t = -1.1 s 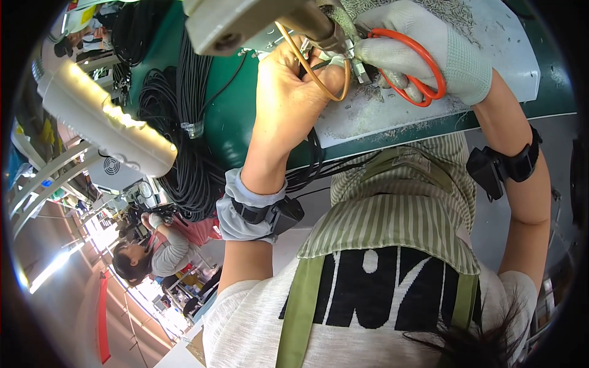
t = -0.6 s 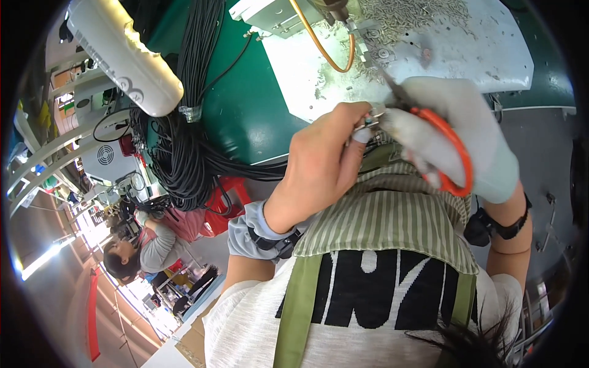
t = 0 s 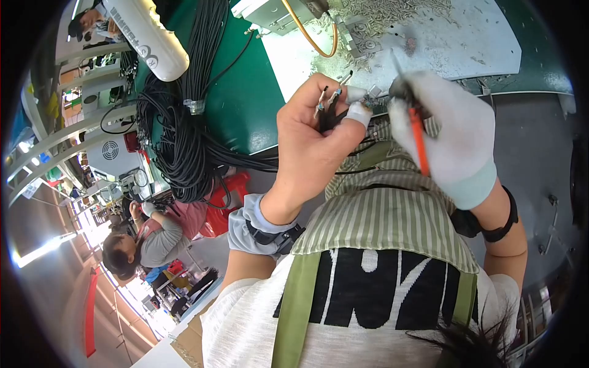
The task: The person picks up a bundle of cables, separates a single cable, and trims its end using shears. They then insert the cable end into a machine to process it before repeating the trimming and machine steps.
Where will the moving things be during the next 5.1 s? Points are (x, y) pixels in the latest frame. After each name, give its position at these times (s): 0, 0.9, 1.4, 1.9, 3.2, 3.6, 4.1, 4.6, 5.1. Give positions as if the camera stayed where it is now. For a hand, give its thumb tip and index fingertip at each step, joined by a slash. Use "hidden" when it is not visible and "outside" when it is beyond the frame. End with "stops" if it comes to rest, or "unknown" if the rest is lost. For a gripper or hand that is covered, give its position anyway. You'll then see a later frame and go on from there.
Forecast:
orange-handled shears: (413, 115) (405, 144) (412, 144) (398, 140) (388, 34) (388, 33) (446, 66) (428, 103) (407, 141)
bunch of black cables with metal connectors: (331, 116) (353, 116) (343, 124) (336, 121) (315, 53) (315, 54) (313, 107) (333, 126) (335, 111)
left hand: (358, 122)/(352, 102) (374, 120)/(363, 103) (372, 121)/(364, 104) (363, 121)/(349, 101) (350, 59)/(335, 50) (347, 58)/(334, 54) (320, 100)/(323, 85) (365, 128)/(363, 113) (362, 114)/(350, 97)
right hand: (403, 110)/(402, 97) (405, 138)/(404, 112) (391, 150)/(402, 146) (390, 130)/(391, 115) (361, 36)/(374, 48) (361, 34)/(367, 48) (424, 60)/(435, 57) (405, 109)/(407, 114) (403, 135)/(400, 119)

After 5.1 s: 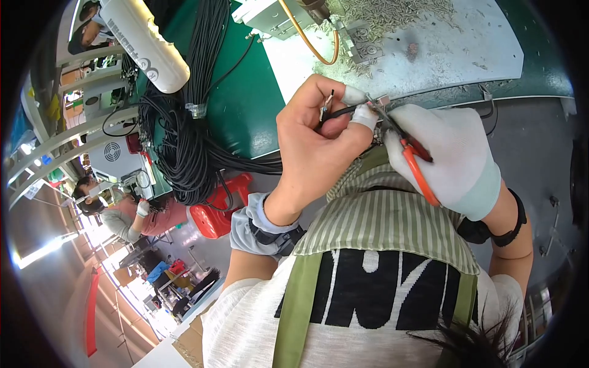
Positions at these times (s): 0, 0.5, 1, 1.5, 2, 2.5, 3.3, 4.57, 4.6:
orange-handled shears: (406, 144) (400, 133) (389, 28) (391, 28) (390, 29) (410, 108) (413, 142) (386, 24) (386, 23)
bunch of black cables with metal connectors: (335, 114) (343, 110) (318, 42) (323, 47) (322, 50) (364, 131) (350, 129) (318, 42) (318, 42)
left hand: (361, 117)/(349, 100) (365, 113)/(357, 101) (340, 47)/(328, 40) (355, 56)/(336, 47) (347, 59)/(340, 45) (363, 126)/(366, 108) (370, 118)/(366, 102) (341, 47)/(331, 38) (342, 48)/(330, 38)
right hand: (402, 138)/(398, 123) (396, 117)/(400, 107) (367, 30)/(388, 45) (364, 32)/(385, 46) (364, 32)/(385, 52) (403, 110)/(407, 114) (394, 142)/(409, 138) (359, 27)/(381, 45) (360, 27)/(381, 45)

